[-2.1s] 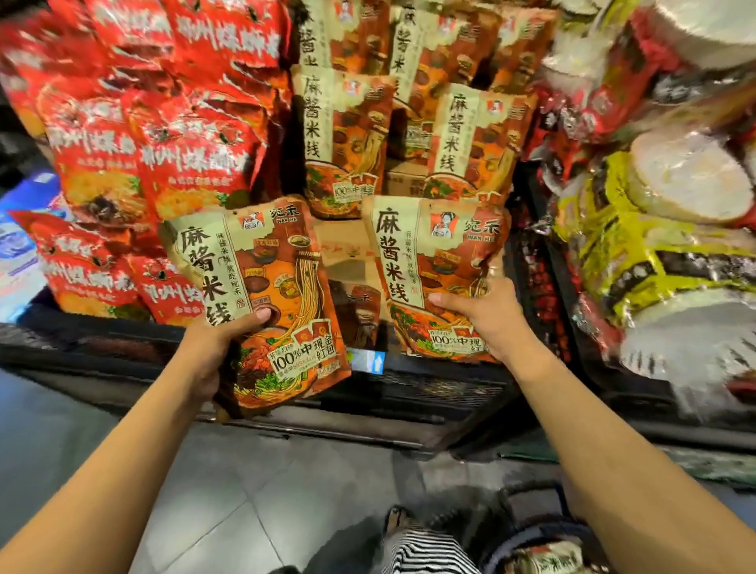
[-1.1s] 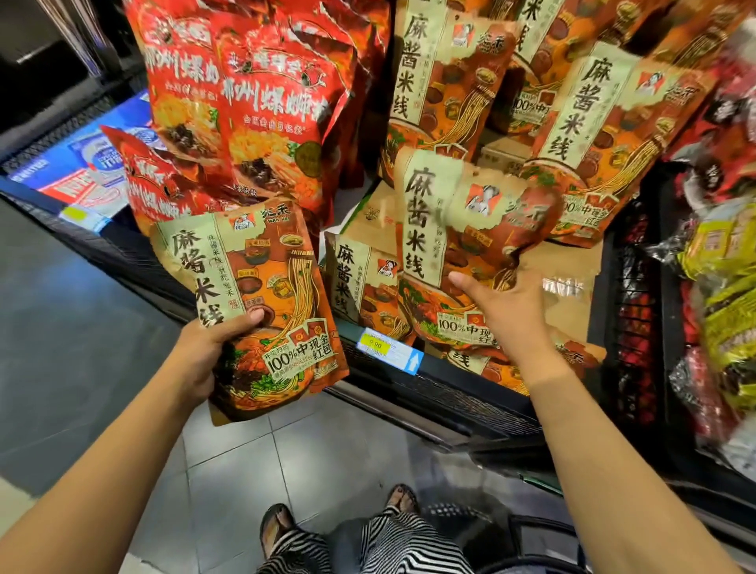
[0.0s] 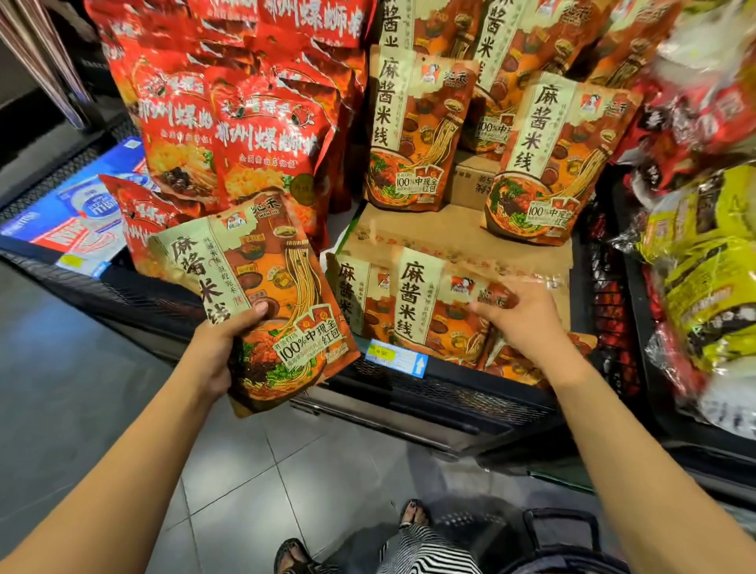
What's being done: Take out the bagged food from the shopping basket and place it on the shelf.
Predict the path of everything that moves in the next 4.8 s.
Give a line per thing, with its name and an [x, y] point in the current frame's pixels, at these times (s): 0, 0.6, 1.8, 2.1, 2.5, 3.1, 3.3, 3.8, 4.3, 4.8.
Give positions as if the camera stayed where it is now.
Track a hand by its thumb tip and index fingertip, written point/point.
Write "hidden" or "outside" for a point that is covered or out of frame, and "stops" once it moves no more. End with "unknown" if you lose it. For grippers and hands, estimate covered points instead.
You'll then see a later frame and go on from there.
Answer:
orange sesame rice noodle pouch: [262, 302] [338, 273] [484, 172] [493, 180] [485, 172] [479, 156] stops
orange sesame rice noodle pouch: [449, 310] [464, 334] [452, 332] stops
orange sesame rice noodle pouch: [417, 130] [417, 130] [398, 107] [403, 109] [408, 101] [422, 123] [422, 123] hidden hidden hidden
left hand: [270, 311]/[272, 295] [353, 288]/[347, 277] [411, 170]/[397, 162] [399, 176]/[394, 166] [412, 181]/[400, 169] [548, 300]/[531, 250] [621, 385]/[618, 321] outside outside outside
right hand: [471, 302]/[480, 300] [491, 321]/[481, 316] [488, 179]/[498, 171] [492, 186]/[503, 188] [499, 193]/[527, 195] [587, 344]/[641, 335] [645, 443]/[713, 465] outside outside outside

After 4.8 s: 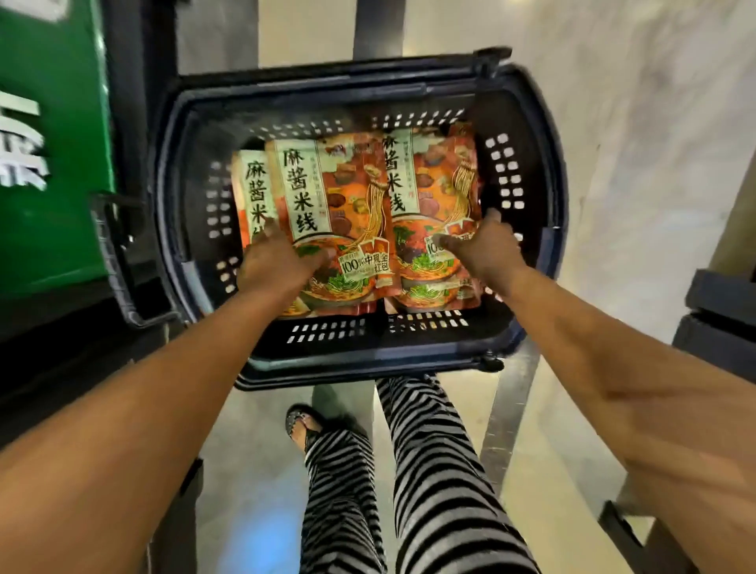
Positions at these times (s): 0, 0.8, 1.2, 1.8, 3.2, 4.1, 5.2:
orange sesame rice noodle pouch: [333, 219] [321, 228] [135, 359] hidden hidden hidden hidden
orange sesame rice noodle pouch: [430, 213] [430, 214] [417, 316] hidden hidden hidden hidden
left hand: [336, 246]/[266, 222] [320, 235]/[307, 228] [113, 425]/[95, 371] unknown
right hand: [432, 235]/[484, 220] [413, 235]/[432, 220] [395, 357]/[427, 290] unknown

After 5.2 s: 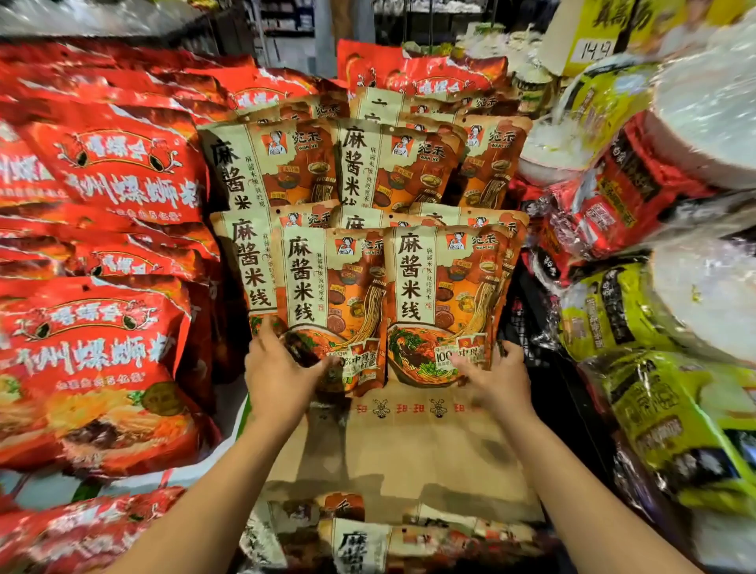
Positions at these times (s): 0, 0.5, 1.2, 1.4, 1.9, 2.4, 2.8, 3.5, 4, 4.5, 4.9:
orange sesame rice noodle pouch: [332, 308] [340, 257] stops
left hand: [339, 356]/[269, 319] [361, 475]/[310, 391] outside outside outside outside outside outside outside outside outside
right hand: [446, 360]/[494, 346] [478, 514]/[538, 485] outside outside outside outside outside outside outside outside outside

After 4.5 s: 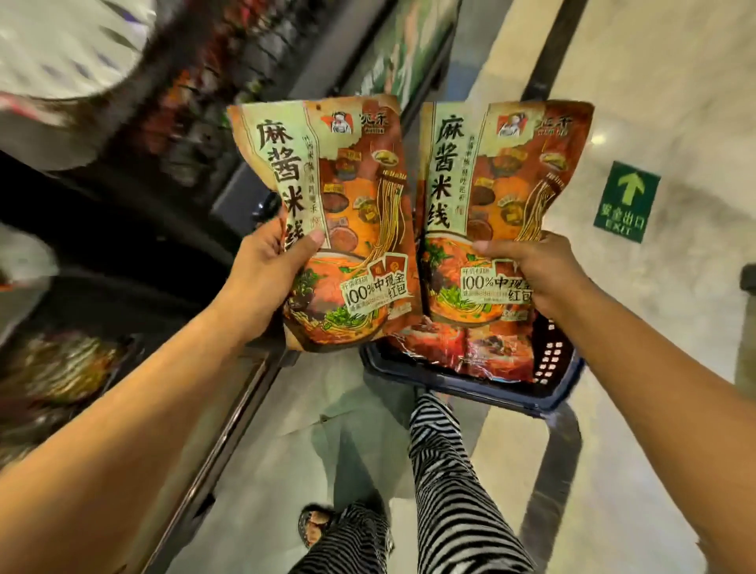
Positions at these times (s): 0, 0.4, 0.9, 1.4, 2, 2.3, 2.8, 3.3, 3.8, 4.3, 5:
orange sesame rice noodle pouch: [337, 222] outside hidden hidden outside outside outside outside outside outside outside
orange sesame rice noodle pouch: [496, 213] [258, 146] hidden hidden outside outside outside outside outside outside outside
left hand: [320, 233]/[326, 217] outside unknown
right hand: [470, 253]/[481, 237] [148, 319]/[236, 208] unknown

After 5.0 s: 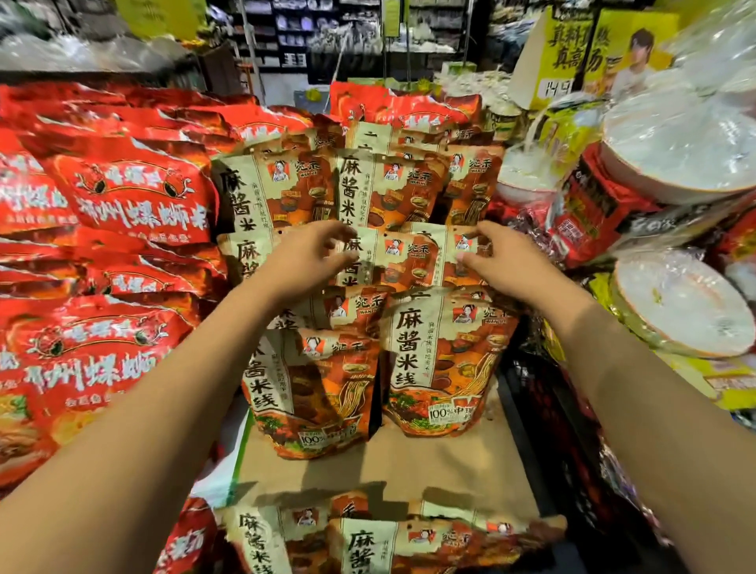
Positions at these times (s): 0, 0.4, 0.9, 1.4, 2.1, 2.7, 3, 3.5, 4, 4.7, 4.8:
orange sesame rice noodle pouch: [390, 257] [405, 265] [387, 282] [385, 281] [385, 280] [398, 278] [440, 265] [472, 267] [457, 268] [482, 316] [482, 316]
orange sesame rice noodle pouch: [250, 254] [250, 254] [250, 254] [250, 254] [250, 254] [250, 254] [250, 254] [278, 262] [324, 267] [344, 295] [344, 295]
orange sesame rice noodle pouch: [461, 254] [453, 255] [460, 276] [437, 192] [409, 232] [411, 221] [418, 213] stops
left hand: [358, 252]/[355, 236] [380, 243]/[372, 223] [374, 263]/[363, 272] [369, 252]/[359, 270] [360, 270]/[360, 272] [381, 263]/[376, 267] [423, 247]/[422, 250] [315, 255]/[304, 221] [336, 251]/[329, 244] [515, 384]/[482, 314] [595, 500]/[555, 403]
right hand: [455, 252]/[461, 236] [451, 249]/[447, 229] [459, 281]/[459, 277] [462, 126]/[466, 122] [426, 205]/[435, 197] [447, 179]/[454, 172] [452, 250]/[452, 238] [479, 255]/[482, 255] [446, 254]/[450, 256] [637, 495]/[695, 481] outside

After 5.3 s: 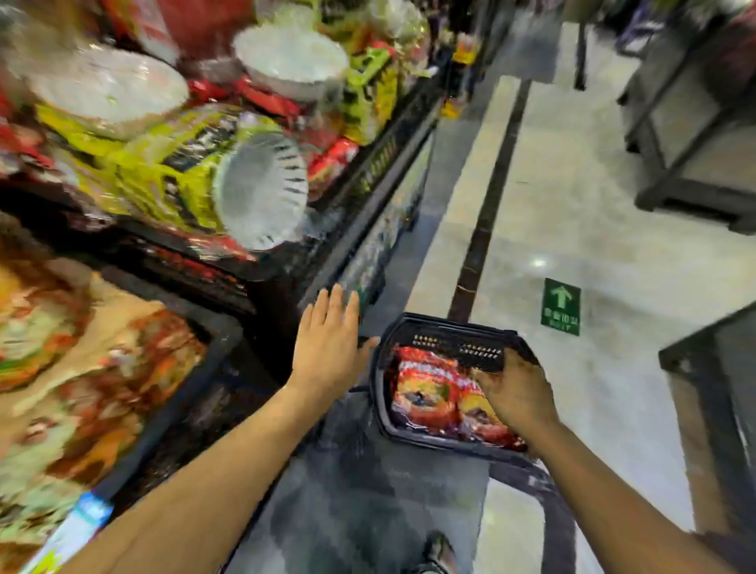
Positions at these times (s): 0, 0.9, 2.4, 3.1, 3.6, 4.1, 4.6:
red snail noodle bags: [425, 391] [424, 393] [429, 389] [422, 361] [348, 465] hidden hidden
red snail noodle bags: [484, 414] [478, 410] [483, 403] [534, 369] [546, 371] hidden hidden
left hand: [379, 348]/[350, 309] [427, 383]/[394, 364] [425, 376]/[419, 375] [405, 346]/[405, 340] [287, 468]/[274, 464] unknown
right hand: [473, 372]/[496, 362] [466, 403]/[501, 396] [482, 392]/[494, 390] [541, 365]/[544, 372] [550, 354]/[552, 361] unknown

